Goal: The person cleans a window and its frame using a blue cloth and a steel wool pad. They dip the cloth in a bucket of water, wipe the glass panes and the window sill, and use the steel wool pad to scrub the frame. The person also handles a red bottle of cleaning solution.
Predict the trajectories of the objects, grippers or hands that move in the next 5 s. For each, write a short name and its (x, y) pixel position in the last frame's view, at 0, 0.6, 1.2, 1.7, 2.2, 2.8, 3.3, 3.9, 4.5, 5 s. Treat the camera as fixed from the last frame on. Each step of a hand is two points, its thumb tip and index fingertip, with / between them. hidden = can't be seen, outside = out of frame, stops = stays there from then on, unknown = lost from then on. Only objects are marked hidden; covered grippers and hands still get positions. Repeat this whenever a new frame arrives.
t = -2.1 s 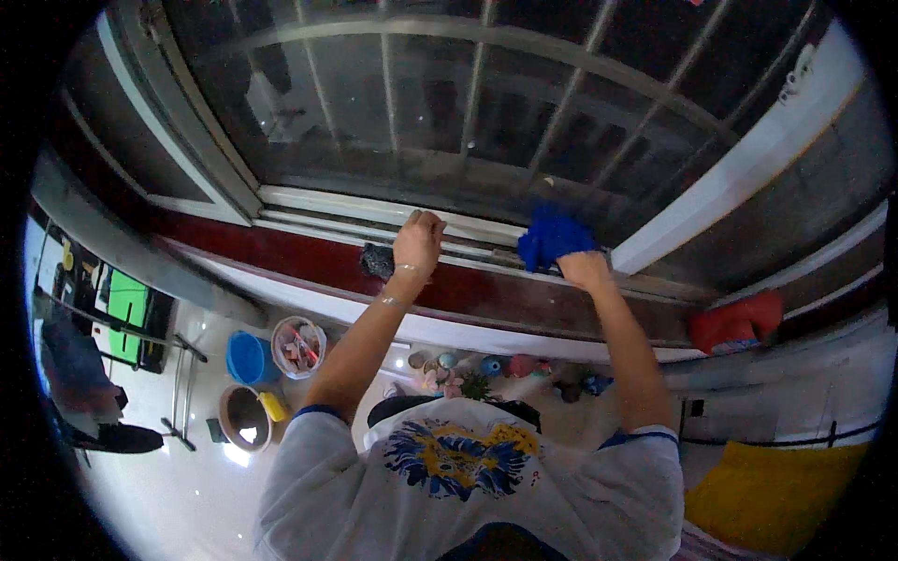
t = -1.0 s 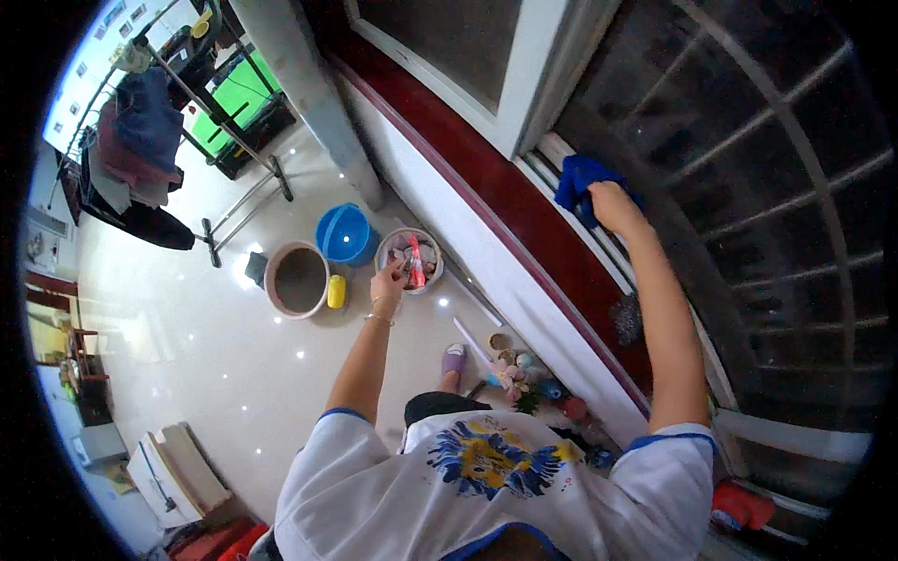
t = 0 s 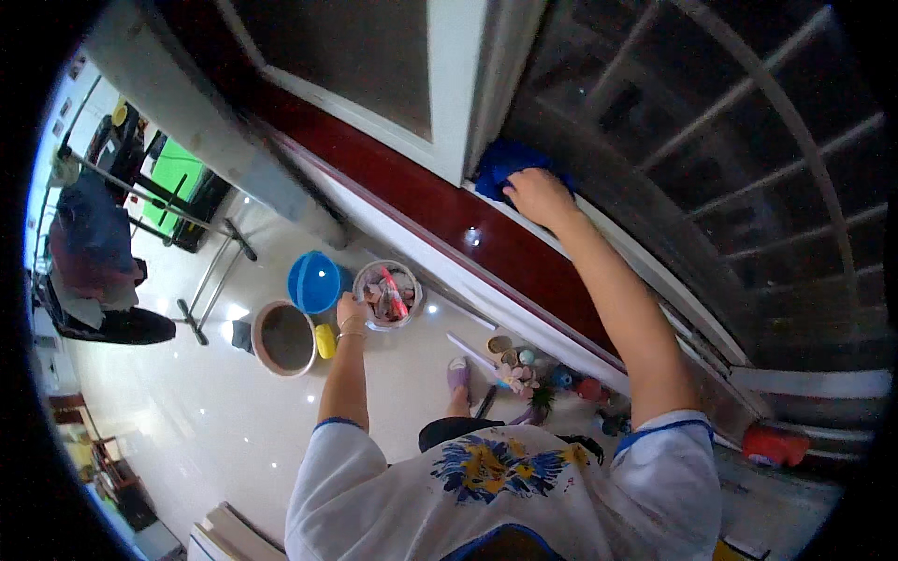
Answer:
blue cloth: (511, 165) (628, 253) (719, 343) (729, 381) (688, 391) (684, 387) (684, 387) (681, 381) stops
steel wool pad: (625, 319) (625, 319) (625, 319) (639, 315) (785, 260) (753, 321) (819, 325) (852, 312) (866, 325) hidden
left hand: (364, 302)/(355, 301) (426, 306)/(421, 300) (602, 326)/(606, 302) (626, 318)/(644, 297) (760, 270)/(786, 263) (746, 322)/(765, 320) (806, 329)/(823, 333) (837, 322)/(854, 325) (865, 313)/(882, 324) unknown
right hand: (515, 188)/(514, 186) (652, 274)/(637, 264) (734, 348)/(732, 340) (756, 379)/(753, 367) (696, 378)/(704, 378) (692, 377)/(697, 377) (692, 376)/(699, 377) (688, 372)/(695, 373) stops

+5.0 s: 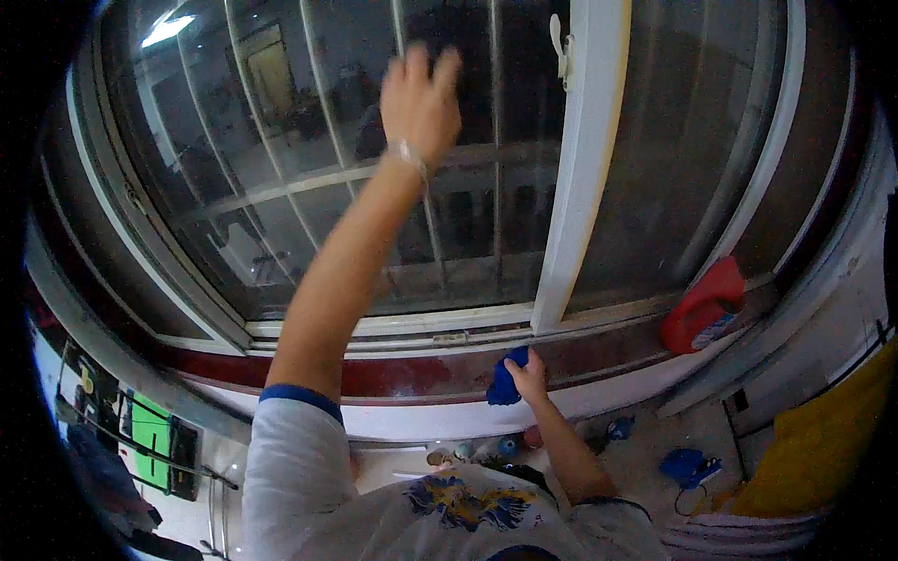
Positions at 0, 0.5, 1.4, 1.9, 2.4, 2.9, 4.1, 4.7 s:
steel wool pad: (432, 59) hidden hidden hidden outside (442, 23) outside (427, 17)
left hand: (440, 98)/(457, 60) outside outside outside outside (445, 19)/outside outside (441, 5)/outside

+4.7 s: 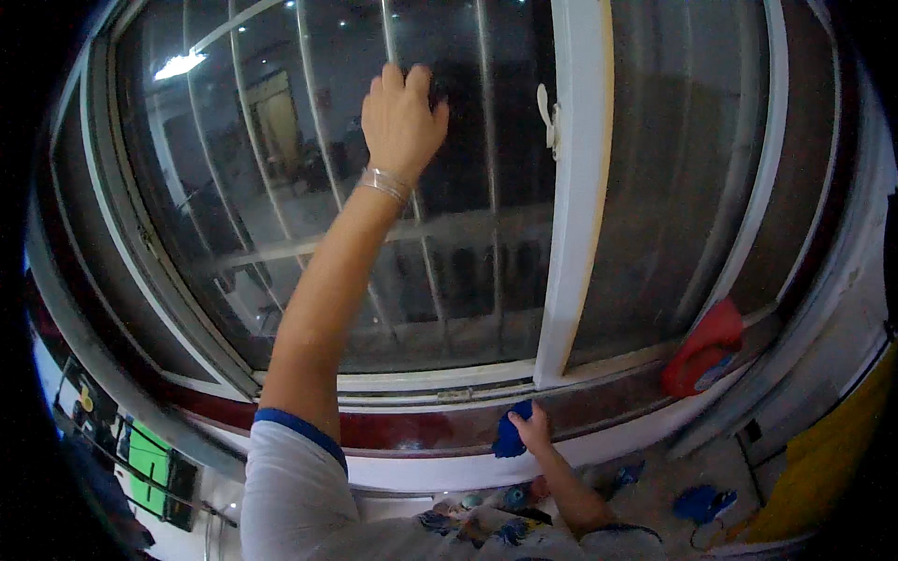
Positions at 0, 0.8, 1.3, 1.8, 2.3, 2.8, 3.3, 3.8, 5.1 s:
blue cloth: (511, 431) (513, 429) (506, 433) (506, 432) (512, 432) (508, 432) (514, 431) (514, 412) (514, 412)
steel wool pad: (425, 93) (429, 94) (403, 10) (409, 47) (434, 179) (428, 146) (403, 217) (426, 374) (464, 155)
left hand: (437, 81)/(421, 59) (432, 88)/(422, 62) (418, 30)/(400, 8) (434, 76)/(422, 47) (446, 170)/(431, 142) (444, 163)/(425, 135) (417, 226)/(394, 197) (433, 381)/(409, 351) (358, 418)/(333, 398)
right hand: (510, 414)/(520, 403) (511, 414)/(520, 409) (506, 415)/(514, 410) (509, 414)/(515, 408) (511, 413)/(517, 408) (509, 415)/(515, 411) (490, 405)/(513, 400) (461, 372)/(455, 355) (465, 185)/(449, 151)

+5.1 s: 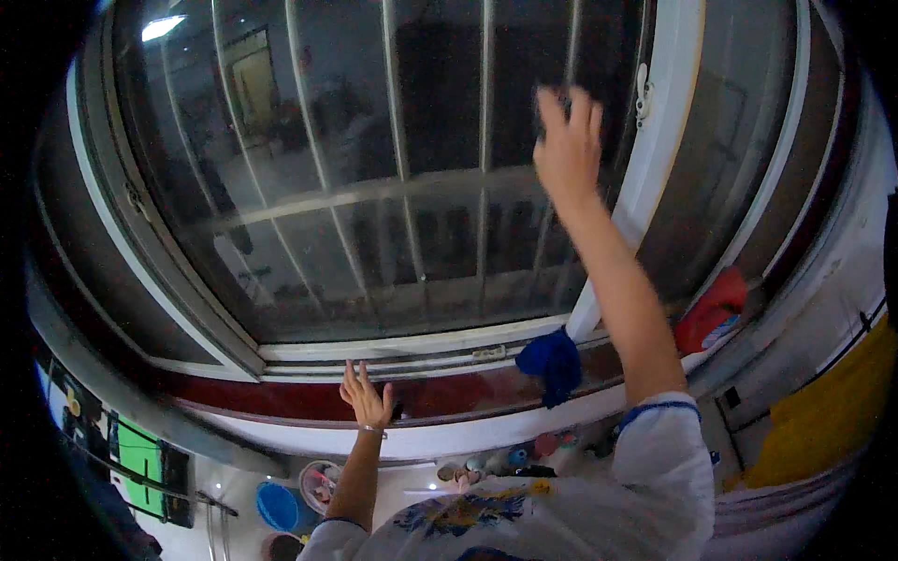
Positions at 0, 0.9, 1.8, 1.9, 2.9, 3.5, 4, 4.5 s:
steel wool pad: (558, 109) (566, 92) (505, 77) outside outside outside outside outside
left hand: (391, 382)/(361, 361) (391, 381)/(362, 361) (393, 383)/(364, 365) (393, 383)/(365, 366) (404, 387)/(378, 368) stops
right hand: (554, 138)/(547, 104) (557, 118)/(551, 83) (498, 99)/(482, 64) outside outside outside outside outside

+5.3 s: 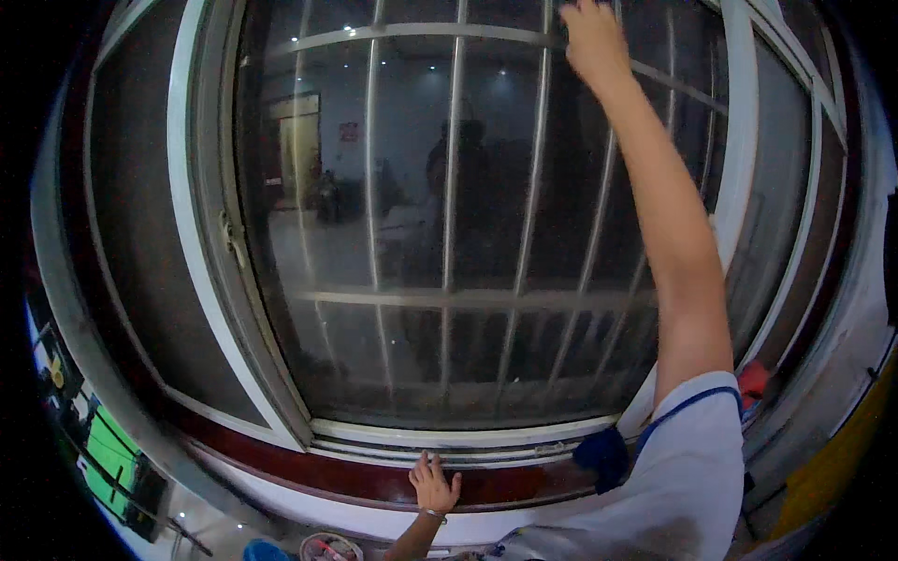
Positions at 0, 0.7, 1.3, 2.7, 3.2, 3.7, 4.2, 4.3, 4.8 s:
steel wool pad: (579, 17) (573, 4) (567, 29) (584, 12) (668, 57) (653, 87) (648, 67) (667, 43) (664, 70)
left hand: (458, 478)/(434, 459) (458, 478)/(433, 460) (454, 479)/(429, 461) (461, 477)/(436, 460) (457, 479)/(434, 461) (454, 476)/(433, 459) (490, 480)/(470, 463) stops
right hand: (580, 33)/(564, 8) (581, 16)/(573, 5) (571, 44)/(555, 21) (562, 11)/(567, 9) (644, 60)/(651, 43) (662, 95)/(658, 68) (653, 72)/(642, 51) (666, 49)/(657, 34) (662, 79)/(653, 64)

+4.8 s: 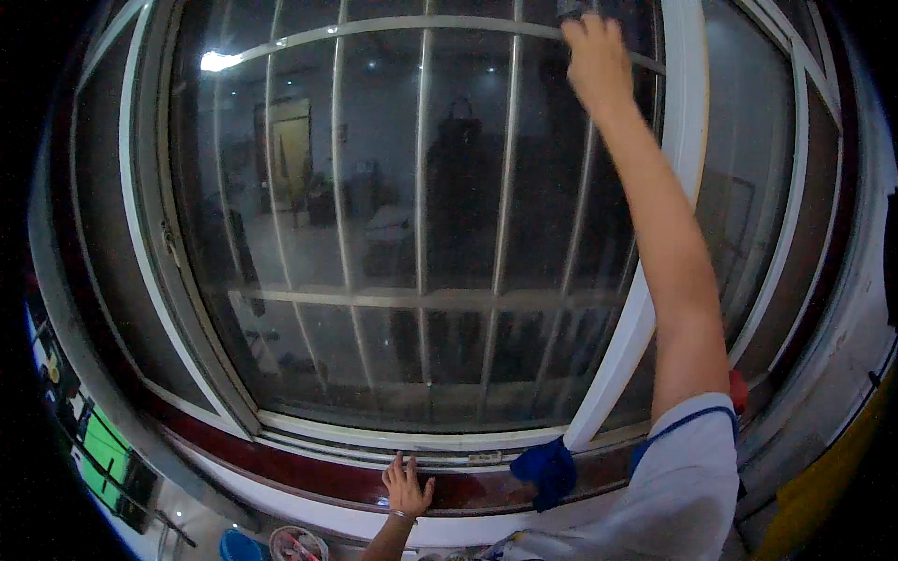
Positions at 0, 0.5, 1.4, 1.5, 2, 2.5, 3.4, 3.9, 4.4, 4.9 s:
steel wool pad: (584, 31) (570, 33) (615, 5) (598, 47) (602, 59) (578, 0) (572, 33) (581, 0) (588, 8) (562, 50)
right hand: (583, 41)/(570, 26) (571, 39)/(558, 26) (611, 20)/(602, 2) (601, 50)/(592, 34) (603, 61)/(589, 39) (582, 18)/outside (578, 47)/(561, 22) (579, 25)/(565, 5) (587, 22)/(578, 9) (571, 59)/(552, 34)

